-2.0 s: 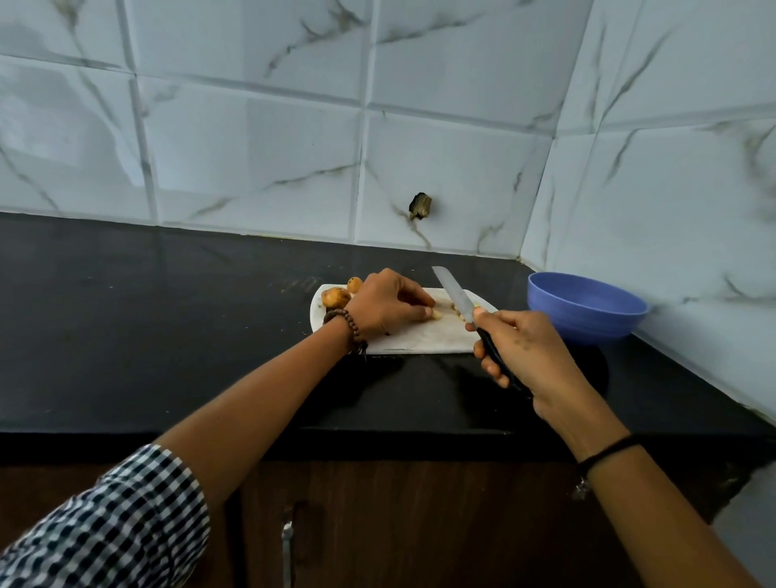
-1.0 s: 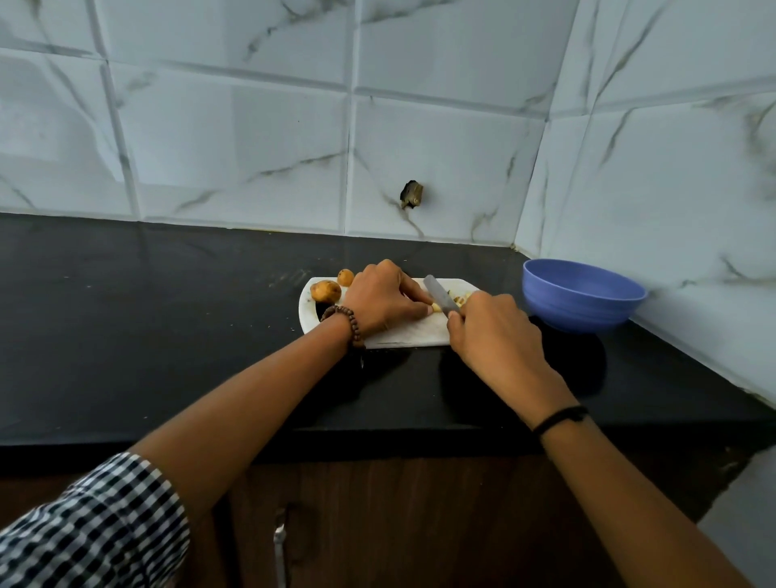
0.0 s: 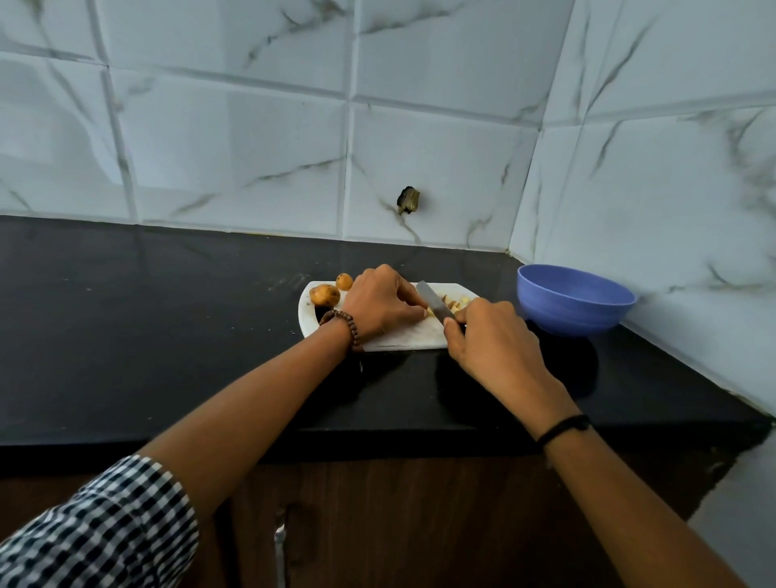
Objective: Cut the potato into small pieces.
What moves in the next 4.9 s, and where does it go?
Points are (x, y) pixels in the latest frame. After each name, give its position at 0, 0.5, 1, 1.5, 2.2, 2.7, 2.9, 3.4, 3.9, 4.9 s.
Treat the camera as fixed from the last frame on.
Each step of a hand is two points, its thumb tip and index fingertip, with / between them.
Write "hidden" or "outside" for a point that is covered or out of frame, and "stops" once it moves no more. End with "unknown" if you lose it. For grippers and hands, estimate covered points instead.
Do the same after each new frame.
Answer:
black-handled kitchen knife: (445, 314) (458, 332) (449, 324) (467, 317) (448, 322) (435, 314) (431, 311) (426, 306) (451, 333) (456, 315)
brown-skinned potato chunk: hidden hidden (407, 314) (417, 310) (413, 312) (418, 313) (417, 314) (417, 312) (415, 312) (423, 313)
left hand: (424, 308)/(425, 304) (425, 310)/(425, 308) (400, 290)/(413, 280) (418, 307)/(419, 302) (408, 298)/(414, 296) (418, 308)/(412, 303) (418, 309)/(413, 305) (416, 305)/(412, 302) (417, 305)/(412, 304) (424, 307)/(416, 302)
right hand: (446, 315)/(459, 325) (457, 334)/(473, 340) (449, 324)/(459, 331) (467, 320)/(475, 326) (443, 322)/(449, 332) (438, 314)/(442, 323) (437, 310)/(438, 318) (433, 307)/(440, 313) (450, 335)/(464, 348) (457, 311)/(458, 316)

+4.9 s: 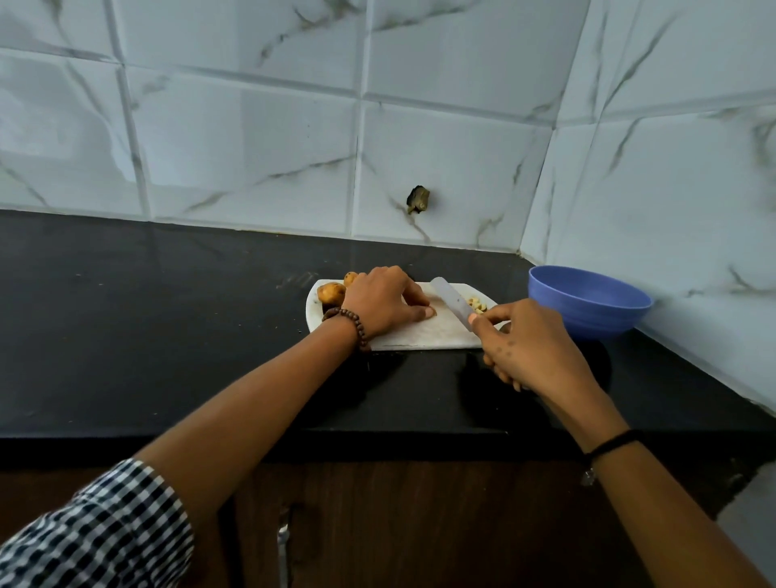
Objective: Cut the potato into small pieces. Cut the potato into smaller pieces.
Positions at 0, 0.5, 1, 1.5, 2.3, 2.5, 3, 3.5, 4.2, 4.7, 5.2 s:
black-handled kitchen knife: (467, 314) (461, 325) (455, 312) (435, 300) (453, 338) (474, 336) (448, 337) (448, 301) (431, 306) (435, 306) (446, 301)
small round potato piece: (350, 278) (350, 278) (350, 278) (350, 278) (350, 278) (350, 278) hidden hidden hidden (369, 285) (414, 309)
left hand: (434, 306)/(426, 301) (426, 307)/(426, 302) (429, 305)/(424, 303) (430, 302)/(420, 305) (428, 307)/(419, 303) (429, 306)/(420, 304) (400, 287)/(402, 287) (377, 262)/(381, 267) (356, 273)/(350, 272) (380, 284)/(366, 283) (403, 282)/(405, 290)
right hand: (468, 311)/(469, 316) (462, 323)/(464, 337) (453, 313)/(462, 328) (450, 311)/(448, 310) (453, 340)/(470, 336) (479, 339)/(488, 342) (449, 341)/(458, 347) (451, 301)/(462, 316) (431, 311)/(435, 304) (437, 309)/(438, 311) (446, 306)/(451, 320)

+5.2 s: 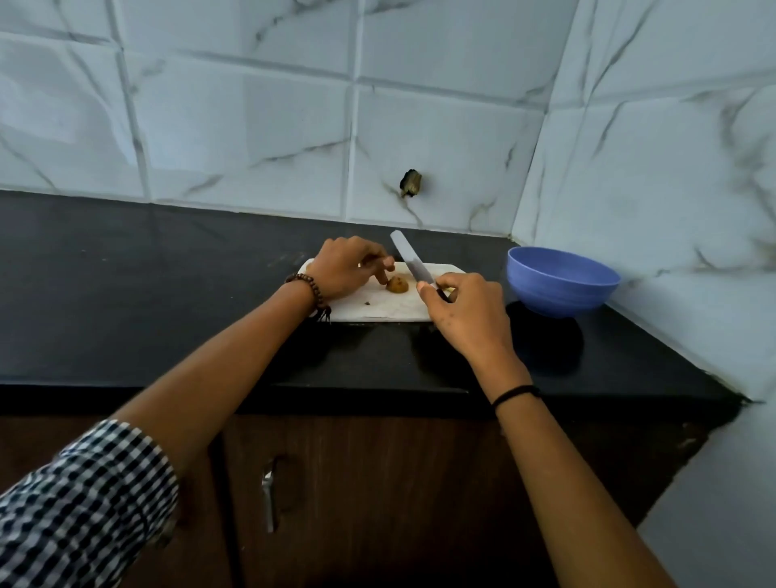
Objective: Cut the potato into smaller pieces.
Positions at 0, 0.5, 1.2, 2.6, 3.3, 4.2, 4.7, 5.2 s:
black-handled kitchen knife: (423, 275) (416, 279) (410, 279) (439, 283) (431, 275) (436, 278) (430, 277) (406, 298)
small round potato piece: (398, 285) (398, 284) (398, 282) (403, 283) (403, 283) (404, 283) (398, 250) (367, 233)
left hand: (386, 259)/(389, 267) (401, 284)/(396, 277) (400, 280)/(396, 274) (395, 274)/(391, 269) (358, 255)/(351, 247) (399, 277)/(398, 271) (401, 249)/(397, 248) (369, 226)/(359, 231)
right hand: (423, 280)/(428, 294) (418, 283)/(430, 284) (412, 284)/(422, 293) (446, 287)/(448, 295) (432, 278)/(439, 277) (436, 278)/(444, 274) (436, 281)/(435, 284) (417, 304)/(419, 293)

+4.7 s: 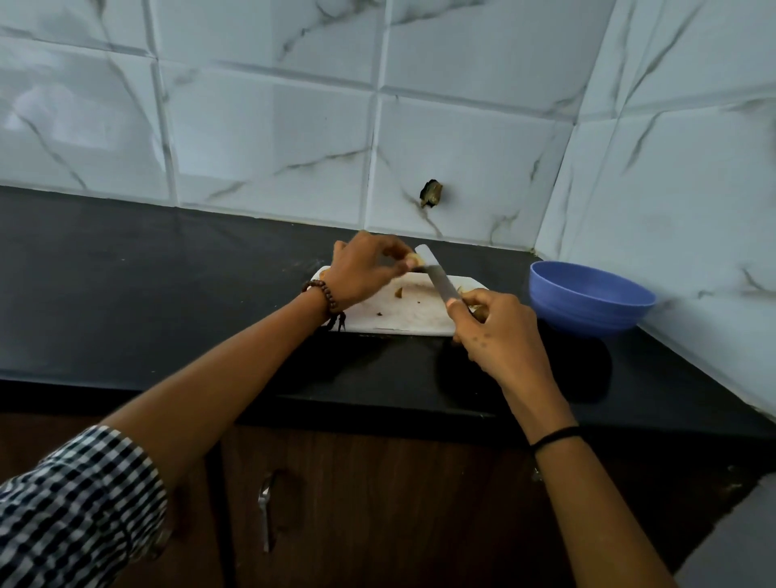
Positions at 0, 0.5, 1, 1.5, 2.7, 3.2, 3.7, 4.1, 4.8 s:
black-handled kitchen knife: (446, 290) (420, 311) (460, 297) (438, 299) (433, 312) (455, 313) (454, 306) (454, 307) (446, 305)
small round potato piece: (413, 261) (382, 242) (414, 286) (416, 294) (405, 290) (410, 294) (410, 293) (416, 289) (411, 300)
left hand: (417, 260)/(412, 258) (385, 235)/(374, 239) (419, 285)/(412, 281) (418, 288)/(409, 285) (415, 282)/(411, 279) (384, 265)/(378, 268) (420, 288)/(429, 280) (426, 283)/(418, 289) (419, 295)/(408, 291)
right hand: (452, 294)/(451, 298) (431, 317)/(434, 306) (471, 299)/(477, 294) (445, 304)/(451, 282) (432, 314)/(443, 325) (457, 318)/(459, 304) (462, 310)/(465, 300) (462, 308)/(458, 307) (454, 304)/(459, 296)

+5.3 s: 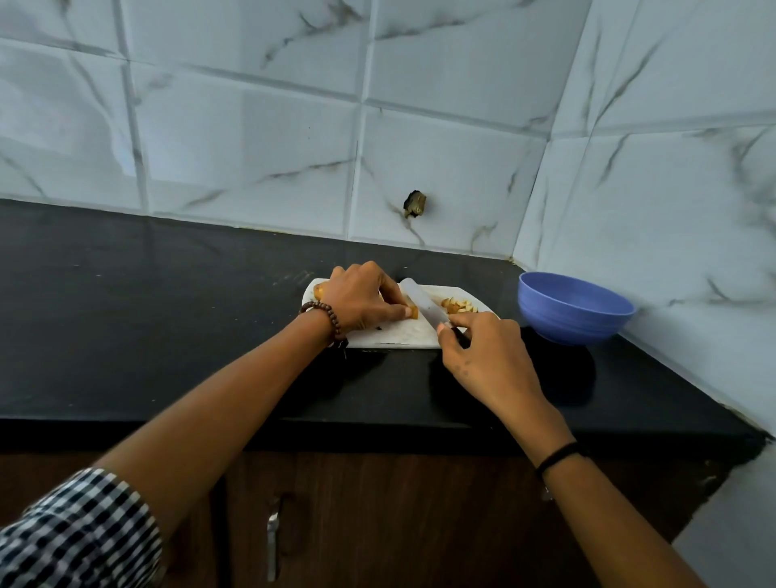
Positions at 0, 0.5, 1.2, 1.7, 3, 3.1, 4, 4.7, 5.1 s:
black-handled kitchen knife: (436, 316) (422, 310) (466, 327) (460, 326) (463, 328) (458, 327) (464, 345) (432, 332) (463, 326)
small round potato piece: (412, 312) (411, 311) (407, 307) (407, 306) (430, 318) (431, 319) (426, 316) hidden hidden
left hand: (417, 303)/(403, 304) (412, 304)/(402, 303) (409, 300)/(405, 298) (404, 276)/(412, 275) (431, 311)/(426, 305) (431, 311)/(426, 304) (427, 312)/(426, 309) (342, 261)/(359, 259) (380, 292)/(377, 288)
right hand: (439, 319)/(441, 313) (426, 323)/(432, 326) (468, 328)/(470, 312) (465, 329)/(457, 346) (464, 330)/(465, 336) (459, 330)/(464, 339) (466, 350)/(475, 349) (436, 333)/(443, 332) (466, 329)/(476, 323)

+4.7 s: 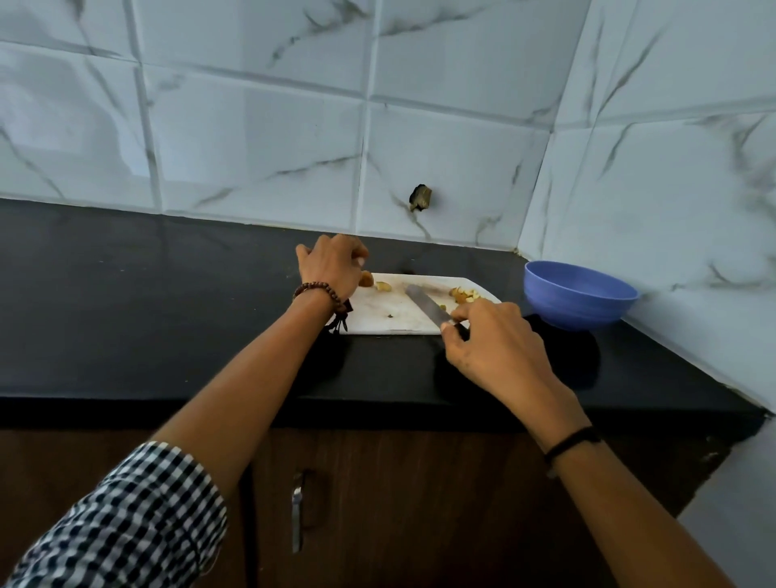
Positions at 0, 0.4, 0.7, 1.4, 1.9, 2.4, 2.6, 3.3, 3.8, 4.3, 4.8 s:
black-handled kitchen knife: (441, 318) (470, 311) (436, 297) (439, 299) (434, 302) (435, 315) (446, 322) (453, 317) (434, 308) (446, 328) (453, 315)
yellow potato wedge: (383, 286) (378, 282) (389, 288) (416, 298) (416, 302) (414, 299) (407, 298) (417, 302) stops
left hand: (352, 252)/(368, 251) (389, 282)/(386, 278) (386, 279)/(394, 279) (412, 302)/(412, 292) (412, 301)/(410, 294) (411, 300)/(412, 295) (404, 298)/(406, 296) (413, 294)/(416, 294) (414, 296)/(416, 295) (414, 294)/(414, 294) (392, 249)/(400, 252)
right hand: (445, 318)/(451, 317) (473, 314)/(482, 309) (441, 300)/(441, 298) (446, 299)/(448, 309) (438, 305)/(444, 312) (441, 319)/(453, 322) (446, 326)/(456, 323) (457, 316)/(456, 305) (440, 315)/(449, 317) (447, 339)/(455, 334) (454, 317)/(462, 311)

